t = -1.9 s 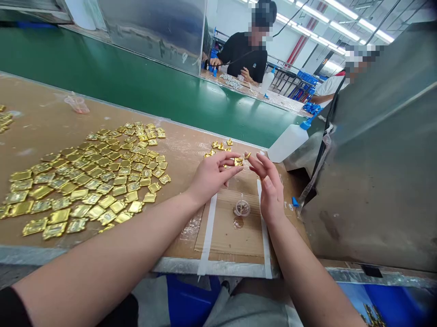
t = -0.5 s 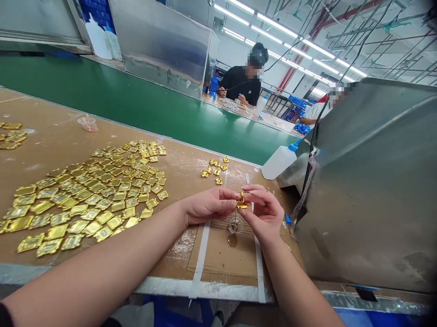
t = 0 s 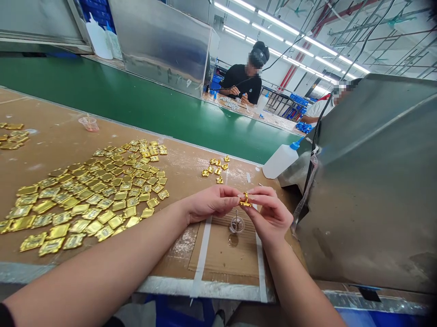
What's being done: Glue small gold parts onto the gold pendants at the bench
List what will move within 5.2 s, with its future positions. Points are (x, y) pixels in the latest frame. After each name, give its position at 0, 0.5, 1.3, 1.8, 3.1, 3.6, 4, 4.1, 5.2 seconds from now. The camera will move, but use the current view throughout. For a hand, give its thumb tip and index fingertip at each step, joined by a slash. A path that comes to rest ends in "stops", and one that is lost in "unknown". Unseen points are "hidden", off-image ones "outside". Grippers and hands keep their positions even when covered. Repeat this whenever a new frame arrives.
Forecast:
gold rectangular pendant: (244, 203) (245, 202) (245, 199) (243, 201) (241, 192) (241, 196) (227, 191) stops
small gold ring part: (246, 196) (247, 196) (246, 193) (244, 195) (240, 197) (238, 201) (226, 188) stops
left hand: (243, 202)/(240, 206) (247, 202)/(242, 203) (245, 199)/(241, 200) (245, 201)/(241, 201) (239, 196)/(249, 191) (239, 199)/(247, 197) (215, 170)/(212, 167) (213, 172)/(209, 169) (168, 199)/(161, 197)
right hand: (244, 206)/(251, 201) (247, 203)/(250, 199) (246, 202)/(255, 195) (246, 203)/(253, 201) (247, 198)/(245, 195) (247, 200)/(245, 199) (248, 190)/(246, 189) (243, 192)/(242, 194) (236, 213)/(250, 220)

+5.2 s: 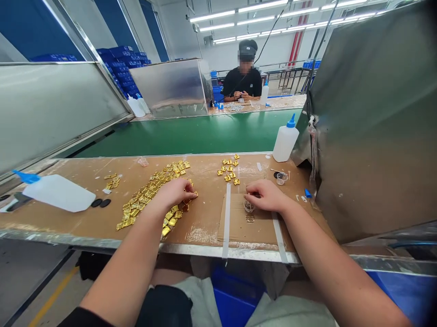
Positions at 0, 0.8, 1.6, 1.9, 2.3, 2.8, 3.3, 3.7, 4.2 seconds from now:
gold rectangular pendant: (195, 193) (241, 187) (242, 193) stops
thin glue applicator stick: (247, 202) (252, 192) (245, 188) (245, 188) (249, 192) (245, 198) (245, 187) stops
left hand: (196, 197)/(192, 197) (246, 192)/(247, 187) (246, 200)/(248, 194) (247, 199)/(248, 194) (246, 199)/(248, 194) (243, 197)/(248, 192) (244, 199)/(248, 194) stops
right hand: (247, 196)/(259, 199) (251, 178)/(266, 186) (246, 179)/(257, 187) (246, 180)/(257, 187) (248, 181)/(263, 188) (247, 196)/(259, 199) (247, 177)/(259, 186) stops

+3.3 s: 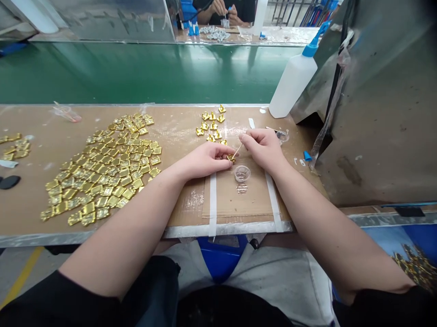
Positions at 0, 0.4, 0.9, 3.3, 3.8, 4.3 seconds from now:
gold rectangular pendant: (231, 158) (231, 159) (231, 158) hidden hidden (228, 139)
right hand: (240, 137)/(256, 149) (239, 138)/(254, 149) (238, 138)/(255, 149) (430, 149)/(424, 155) unknown

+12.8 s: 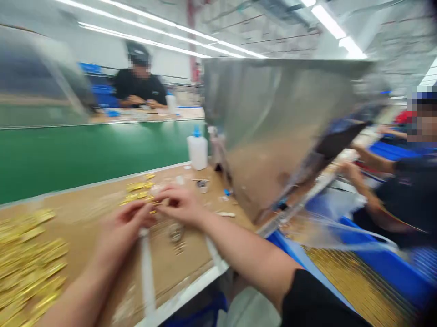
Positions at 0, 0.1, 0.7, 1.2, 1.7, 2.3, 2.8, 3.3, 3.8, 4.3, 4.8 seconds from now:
gold rectangular pendant: (153, 208) (153, 203) (148, 207) (153, 206) (148, 213) (150, 216) stops
small gold ring part: hidden hidden (148, 203) (151, 201) (147, 207) (149, 211) (150, 214) stops
left hand: (160, 203)/(156, 205) (151, 208)/(152, 206) (154, 213)/(151, 204) (151, 211)/(150, 209) (143, 217)/(138, 214) (145, 221)/(141, 217) (146, 221)/(144, 219) stops
right hand: (147, 212)/(147, 207) (150, 212)/(151, 207) (152, 211)/(150, 207) (161, 209)/(152, 206) (156, 209)/(155, 209) (155, 214)/(156, 213) (155, 217)/(155, 217) (155, 217)/(156, 217) (154, 220)/(156, 217) (155, 220)/(157, 218) (155, 217)/(157, 215)

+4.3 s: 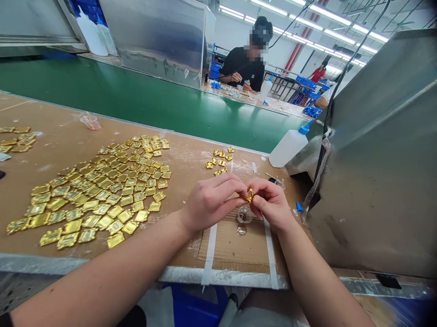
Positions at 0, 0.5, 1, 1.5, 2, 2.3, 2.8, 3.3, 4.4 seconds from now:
gold rectangular pendant: (249, 198) (249, 196) (249, 187) (243, 184) (230, 175) (252, 189) (245, 186) (246, 189) (248, 193)
small gold ring part: (250, 193) (252, 191) (251, 184) (246, 181) (231, 174) (253, 187) (245, 187) (245, 190) (246, 194)
left hand: (245, 198)/(246, 197) (247, 198)/(248, 194) (252, 201)/(239, 186) (247, 183)/(241, 190) (236, 173)/(231, 182) (256, 186)/(245, 193) (252, 188)/(236, 196) (249, 191)/(235, 199) (251, 194)/(237, 204)
right hand: (253, 199)/(251, 196) (253, 196)/(251, 194) (252, 191)/(259, 188) (253, 194)/(260, 180) (251, 187)/(251, 195) (263, 192)/(252, 199) (252, 185)/(253, 199) stops

